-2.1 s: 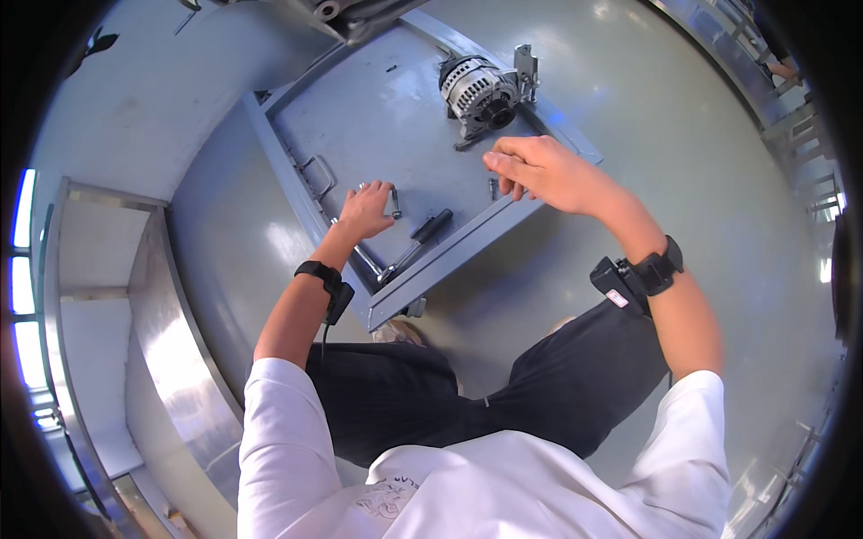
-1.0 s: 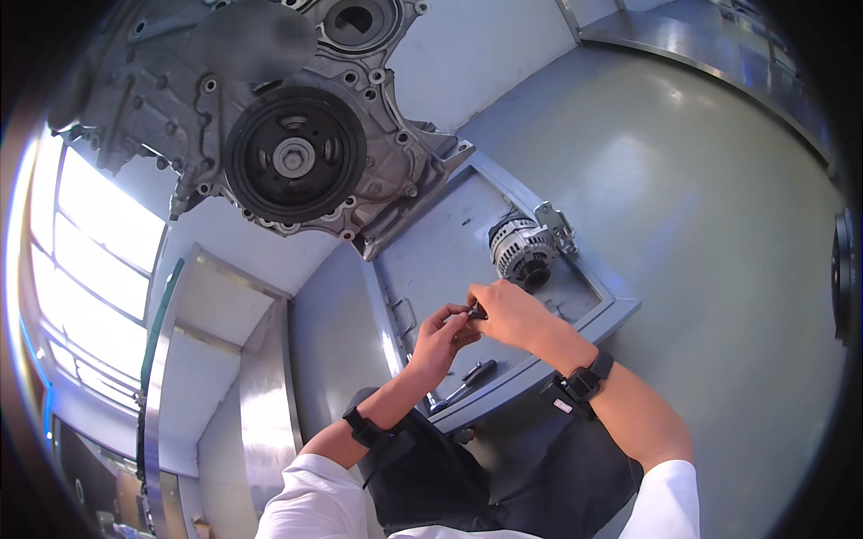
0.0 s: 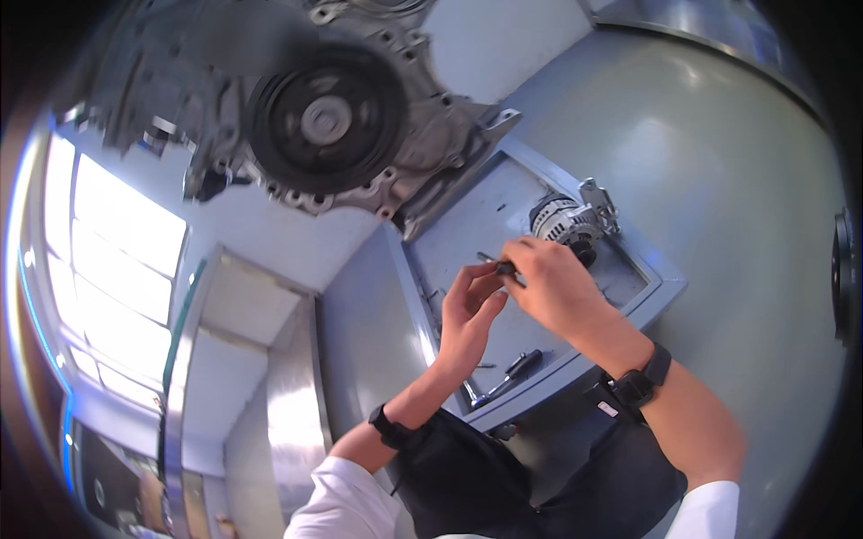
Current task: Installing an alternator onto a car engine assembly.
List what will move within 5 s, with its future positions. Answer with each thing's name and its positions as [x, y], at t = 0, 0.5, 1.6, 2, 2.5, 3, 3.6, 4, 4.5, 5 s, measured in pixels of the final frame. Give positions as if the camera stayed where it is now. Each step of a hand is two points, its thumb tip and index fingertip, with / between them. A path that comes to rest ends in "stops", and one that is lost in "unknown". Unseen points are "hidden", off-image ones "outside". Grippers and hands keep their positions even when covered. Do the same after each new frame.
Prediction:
long metal bolt: [500, 267] [506, 273] [499, 274] [493, 278] [522, 284] [522, 283] [551, 281] [548, 281] [520, 293] [460, 199]
left hand: [500, 296]/[496, 268] [512, 304]/[510, 277] [426, 231]/[381, 205] [420, 219]/[367, 207] [423, 220]/[376, 202] [430, 217]/[374, 198] [442, 220]/[383, 200] [431, 239]/[383, 204] [228, 196]/[196, 191] [228, 179]/[234, 185]
right hand: [508, 284]/[510, 271] [517, 285]/[513, 271] [502, 283]/[508, 269] [495, 286]/[503, 271] [521, 298]/[530, 284] [520, 297]/[528, 284] [548, 295]/[556, 282] [547, 295]/[553, 283] [519, 305]/[523, 291] [478, 200]/[480, 182]

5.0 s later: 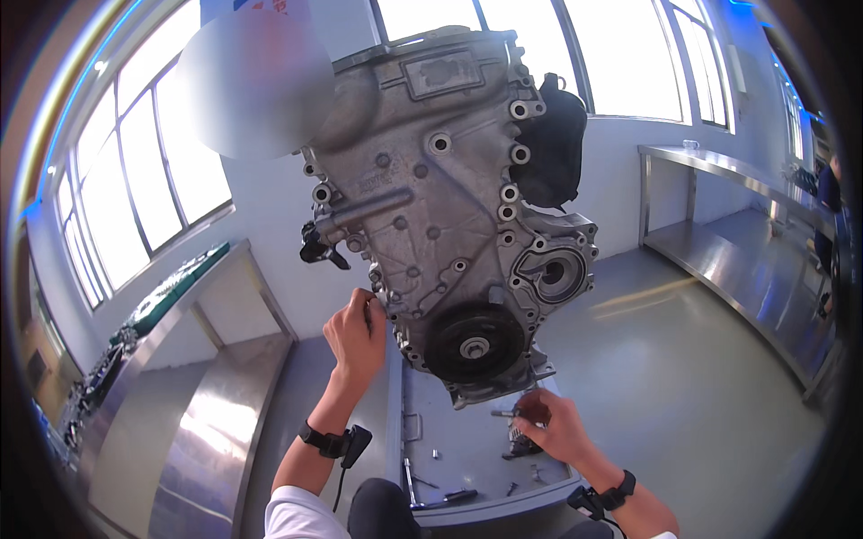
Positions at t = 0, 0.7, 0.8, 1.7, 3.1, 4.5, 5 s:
long metal bolt: [510, 414] [345, 216] [342, 208] [357, 178] hidden hidden hidden
left hand: [374, 302]/[374, 308] [383, 302]/[382, 319] [388, 301]/[387, 319] [415, 297]/[409, 315] [402, 296]/[393, 313] [389, 298]/[384, 318] [398, 295]/[391, 313]
right hand: [520, 422]/[523, 409] [366, 231]/[370, 216] [360, 222]/[364, 207] [358, 190]/[393, 180] [344, 202]/[376, 203] [345, 211]/[359, 210] [335, 192]/[361, 185]

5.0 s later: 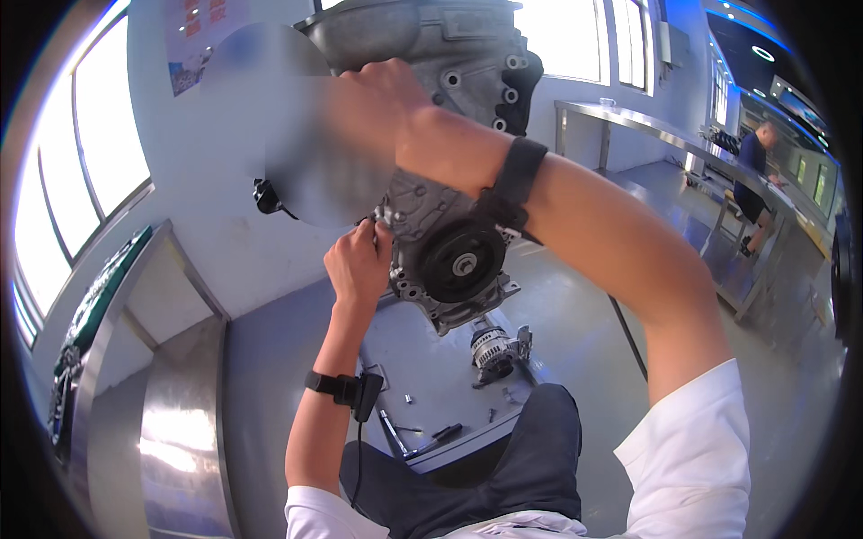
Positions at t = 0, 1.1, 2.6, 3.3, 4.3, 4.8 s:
right hand: [330, 118]/[357, 112] [351, 119]/[395, 108] [349, 120]/[387, 102] [347, 117]/[393, 108] [343, 112]/[388, 99] [342, 116]/[392, 98]

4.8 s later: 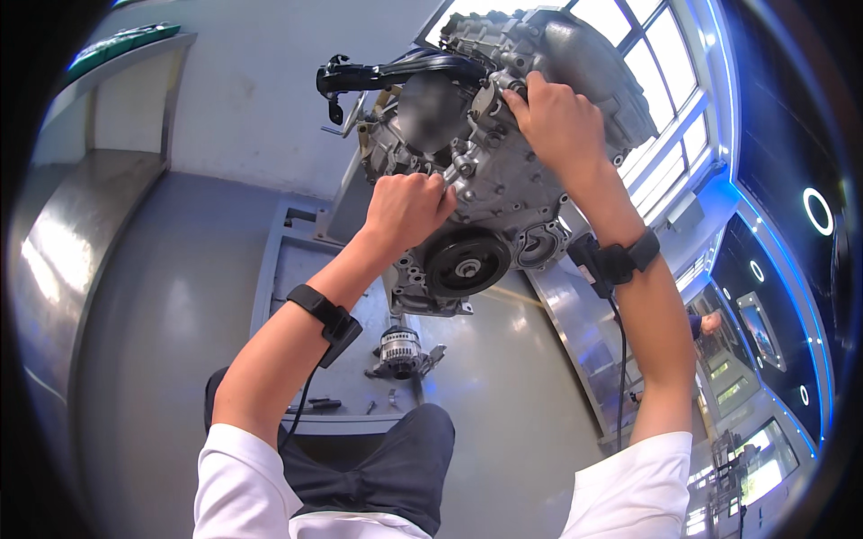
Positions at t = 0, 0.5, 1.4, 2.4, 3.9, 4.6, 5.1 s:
left hand: [450, 189]/[425, 201] [451, 189]/[426, 200] [449, 190]/[426, 200] [449, 190]/[426, 200] [451, 190]/[427, 200] [450, 186]/[427, 195] [441, 177]/[416, 177]
right hand: [505, 86]/[539, 109] [509, 73]/[538, 94] [507, 83]/[535, 105] [507, 89]/[535, 107] [515, 88]/[539, 109] [513, 75]/[532, 93] [494, 64]/[498, 76]

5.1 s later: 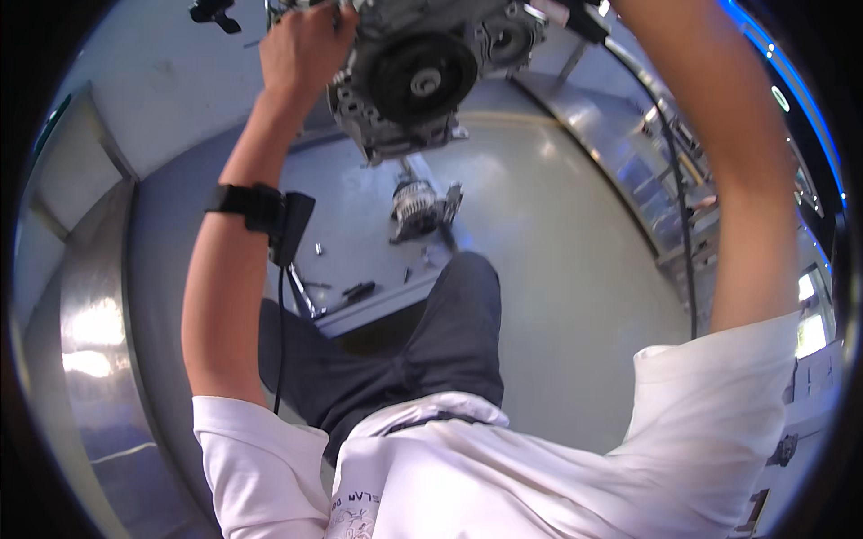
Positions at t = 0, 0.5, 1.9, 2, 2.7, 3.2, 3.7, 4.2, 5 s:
left hand: [349, 9]/[327, 25] [329, 5]/[310, 19] [253, 46]/[241, 63] [254, 43]/[240, 78] [363, 13]/[355, 34] [340, 18]/[332, 41] [289, 9]/[276, 36] [290, 31]/[284, 31] [450, 200]/[441, 182]
right hand: outside [476, 64]/[470, 61] [489, 414]/[488, 422] [497, 451]/[500, 455] [461, 269]/[462, 263] [445, 287]/[442, 280] [465, 288]/[463, 288] [476, 297]/[475, 300] [472, 266]/[469, 267]

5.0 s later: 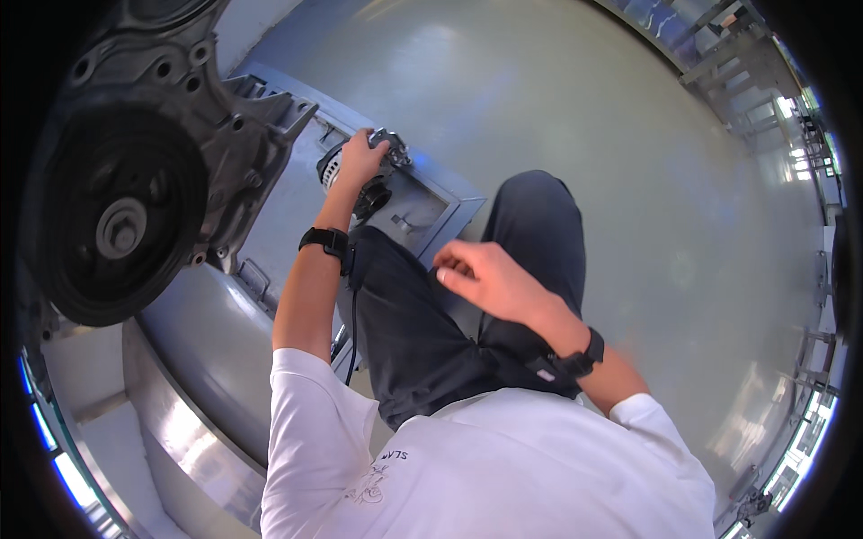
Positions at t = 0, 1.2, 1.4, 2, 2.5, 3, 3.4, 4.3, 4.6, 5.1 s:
silver alternator with bracket: [356, 171] [365, 178] [365, 177] [366, 176] [351, 187] [350, 188] [354, 188] [364, 179] stops
left hand: [390, 143]/[368, 124] [361, 148]/[357, 148] [357, 148]/[354, 146] [369, 143]/[362, 141] [351, 151]/[345, 148] [359, 171]/[349, 164] [353, 176]/[342, 169] [364, 163]/[358, 157] [371, 173]/[361, 168] [377, 168]/[370, 163]
right hand: [444, 276]/[443, 268] [504, 270]/[501, 269] [496, 274]/[494, 272] [361, 206]/[383, 199] [344, 227]/[357, 196] [357, 224]/[377, 206] [357, 224]/[378, 204] [367, 179]/[364, 172] [375, 182]/[372, 170] [387, 169]/[381, 158]

